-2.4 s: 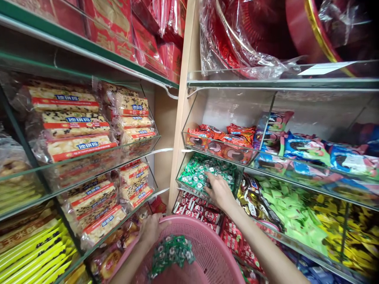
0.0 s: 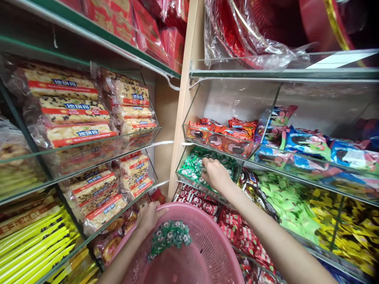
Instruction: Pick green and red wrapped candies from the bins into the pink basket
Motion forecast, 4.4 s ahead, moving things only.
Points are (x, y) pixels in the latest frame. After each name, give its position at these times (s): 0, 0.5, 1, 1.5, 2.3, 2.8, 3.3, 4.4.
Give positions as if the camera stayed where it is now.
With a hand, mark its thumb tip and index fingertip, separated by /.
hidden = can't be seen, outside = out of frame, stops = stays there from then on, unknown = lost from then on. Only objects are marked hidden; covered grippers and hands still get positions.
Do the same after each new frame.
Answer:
pink plastic basket: (179, 248) (175, 254) (174, 253) (177, 247) (178, 251) (177, 257) (175, 246) (178, 248)
right hand: (206, 171)/(204, 167) (177, 230)/(172, 228) (178, 235)/(172, 229) (180, 198)/(179, 199) (199, 170)/(197, 166) (174, 223)/(172, 220) (180, 218)/(175, 218) (206, 182)/(201, 174)

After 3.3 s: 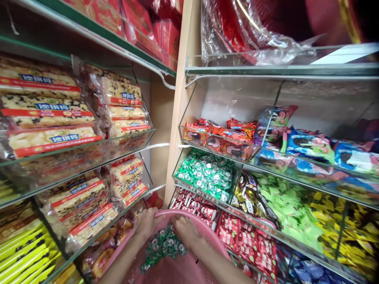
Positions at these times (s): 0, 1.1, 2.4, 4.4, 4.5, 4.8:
pink plastic basket: (172, 254) (175, 257) (174, 261) (170, 270) (170, 270) (169, 265)
right hand: (177, 223)/(172, 223) (204, 185)/(199, 178) (188, 243)/(186, 238) (169, 231)/(168, 225) (174, 227)/(171, 226) (177, 233)/(173, 230)

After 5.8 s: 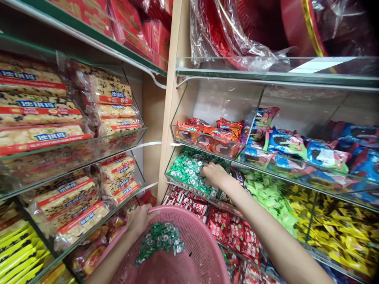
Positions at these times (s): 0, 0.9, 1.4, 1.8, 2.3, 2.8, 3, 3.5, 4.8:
right hand: (210, 178)/(203, 178) (177, 236)/(178, 230) (178, 236)/(175, 229) (190, 177)/(187, 175) (188, 180)/(187, 177) (186, 174)/(188, 175) (186, 172)/(190, 175) (168, 214)/(169, 216) (172, 169)/(176, 169)

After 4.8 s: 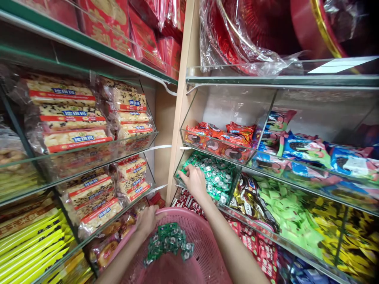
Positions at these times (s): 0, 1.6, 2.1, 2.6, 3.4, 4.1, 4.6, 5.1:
pink plastic basket: (173, 252) (171, 267) (172, 268) (173, 267) (174, 263) (177, 258) (178, 269) (176, 268)
left hand: (166, 210)/(158, 217) (169, 214)/(162, 218) (169, 215)/(163, 219) (167, 216)/(163, 219) (165, 217)/(164, 219) (165, 214)/(164, 215) (168, 214)/(166, 216) (164, 213)/(161, 216)
right hand: (181, 172)/(185, 171) (170, 235)/(172, 234) (174, 231)/(175, 230) (163, 232)/(167, 230) (167, 227)/(166, 225) (206, 186)/(212, 179) (208, 187)/(211, 182) (191, 233)/(186, 229)

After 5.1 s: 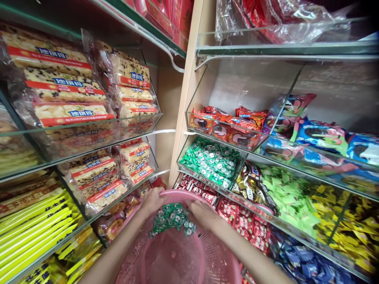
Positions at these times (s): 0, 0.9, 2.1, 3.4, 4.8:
pink plastic basket: (178, 241) (177, 233) (177, 239) (178, 235) (177, 239)
right hand: (193, 213)/(188, 210) (200, 173)/(199, 174) (187, 211)/(190, 209) (198, 168)/(198, 167) (176, 212)/(179, 216)

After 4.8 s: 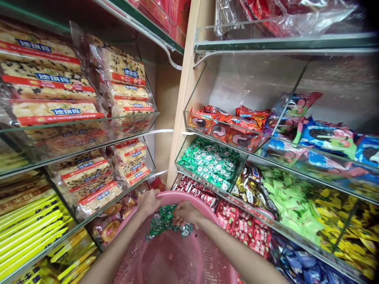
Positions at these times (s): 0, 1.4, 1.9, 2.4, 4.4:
pink plastic basket: (174, 242) (173, 232) (172, 232) (173, 233) (171, 227)
right hand: (173, 214)/(176, 219) (199, 171)/(202, 169) (197, 170)/(203, 168) (201, 167)/(204, 169) (182, 207)/(184, 207)

